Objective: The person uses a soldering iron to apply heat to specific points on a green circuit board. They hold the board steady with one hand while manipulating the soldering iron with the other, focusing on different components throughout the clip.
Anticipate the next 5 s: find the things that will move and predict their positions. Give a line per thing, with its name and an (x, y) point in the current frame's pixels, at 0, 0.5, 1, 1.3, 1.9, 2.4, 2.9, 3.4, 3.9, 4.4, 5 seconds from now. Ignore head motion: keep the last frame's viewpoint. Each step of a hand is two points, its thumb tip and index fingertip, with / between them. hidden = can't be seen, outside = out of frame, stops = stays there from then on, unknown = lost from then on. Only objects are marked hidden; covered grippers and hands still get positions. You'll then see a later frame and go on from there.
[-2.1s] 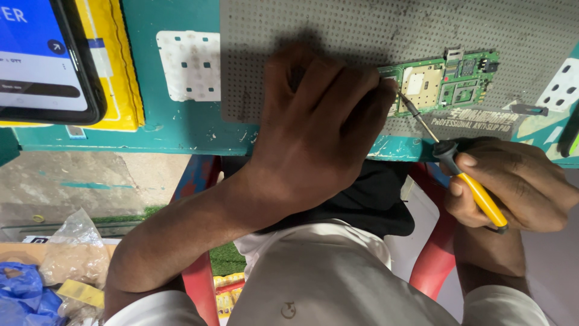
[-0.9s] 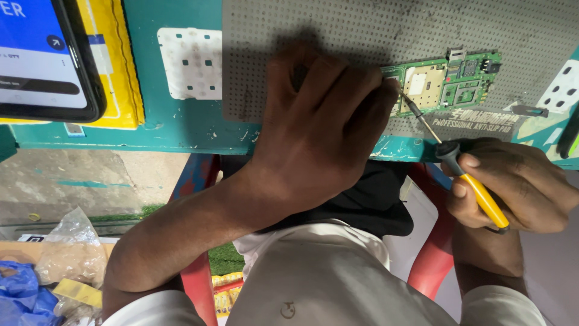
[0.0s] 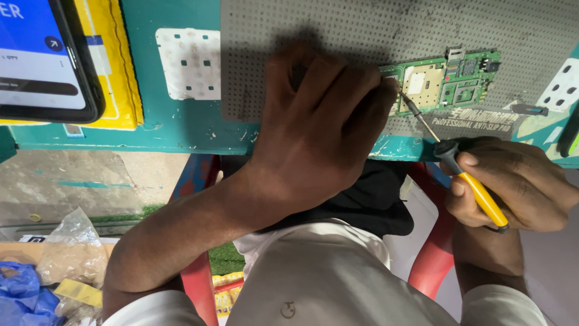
yellow-handled soldering iron: (456, 168) (457, 164) (456, 159) (454, 155) stops
green circuit board: (424, 86) (428, 90) (440, 89) (441, 87) (442, 87) stops
left hand: (371, 114)/(379, 87) (370, 114)/(386, 91) (376, 104)/(401, 88) (376, 104)/(404, 90) (377, 102)/(410, 88) (383, 102)/(412, 84) stops
right hand: (451, 174)/(467, 155) (455, 164)/(468, 148) (459, 156)/(472, 147) (458, 150)/(471, 144) (457, 156)/(466, 148) (461, 155)/(468, 146) stops

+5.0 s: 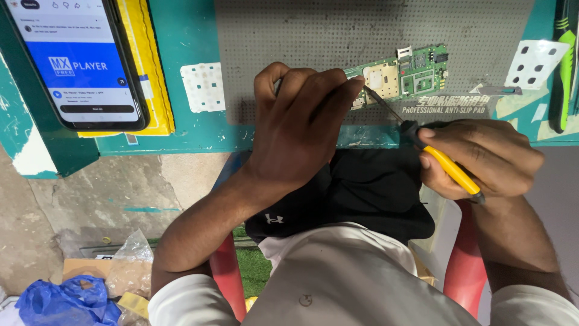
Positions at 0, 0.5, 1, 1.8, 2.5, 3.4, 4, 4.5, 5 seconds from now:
yellow-handled soldering iron: (421, 142) (421, 142) (422, 142) (484, 150) (513, 154) (519, 112) (509, 99) (510, 89) (534, 84)
green circuit board: (383, 80) (382, 79) (383, 79) (407, 105) (432, 124) (446, 121) (436, 123) (435, 118) (460, 120)
left hand: (339, 101)/(356, 82) (341, 99)/(356, 82) (339, 101)/(355, 78) (354, 102)/(368, 91) (370, 103)/(386, 94) (375, 122)/(392, 92) (383, 129)/(396, 93) (384, 127)/(394, 93) (221, 118)/(74, 81)
right hand: (424, 141)/(428, 130) (425, 141)/(429, 128) (428, 141)/(431, 130) (488, 156)/(494, 133) (510, 160)/(540, 142) (447, 154)/(471, 140) (450, 141)/(476, 129) (455, 131)/(473, 119) (475, 122)/(494, 114)

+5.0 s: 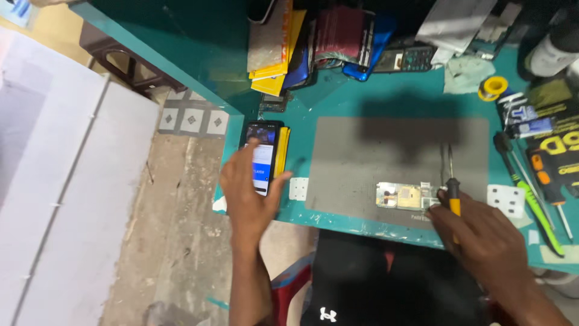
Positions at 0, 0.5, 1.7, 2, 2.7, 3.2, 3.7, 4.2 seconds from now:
yellow-handled soldering iron: (453, 193) (446, 186) (441, 188) (442, 188) (442, 186) (441, 184) (438, 181) (436, 178)
black smartphone: (260, 158) (260, 158) (260, 158) (260, 158) (260, 158) (260, 158) (258, 156) (192, 164)
left hand: (288, 176)/(256, 144) (261, 185)/(208, 129) (285, 166)/(233, 109) (284, 166)/(235, 110) (283, 147)/(239, 96) (271, 151)/(251, 109) (273, 158)/(265, 113) (213, 161)/(176, 115)
right hand: (433, 217)/(436, 207) (426, 213)/(427, 203) (416, 213)/(423, 205) (417, 213)/(424, 205) (417, 209)/(425, 203) (420, 209)/(427, 203) (419, 208)/(424, 201) (416, 201)/(424, 196)

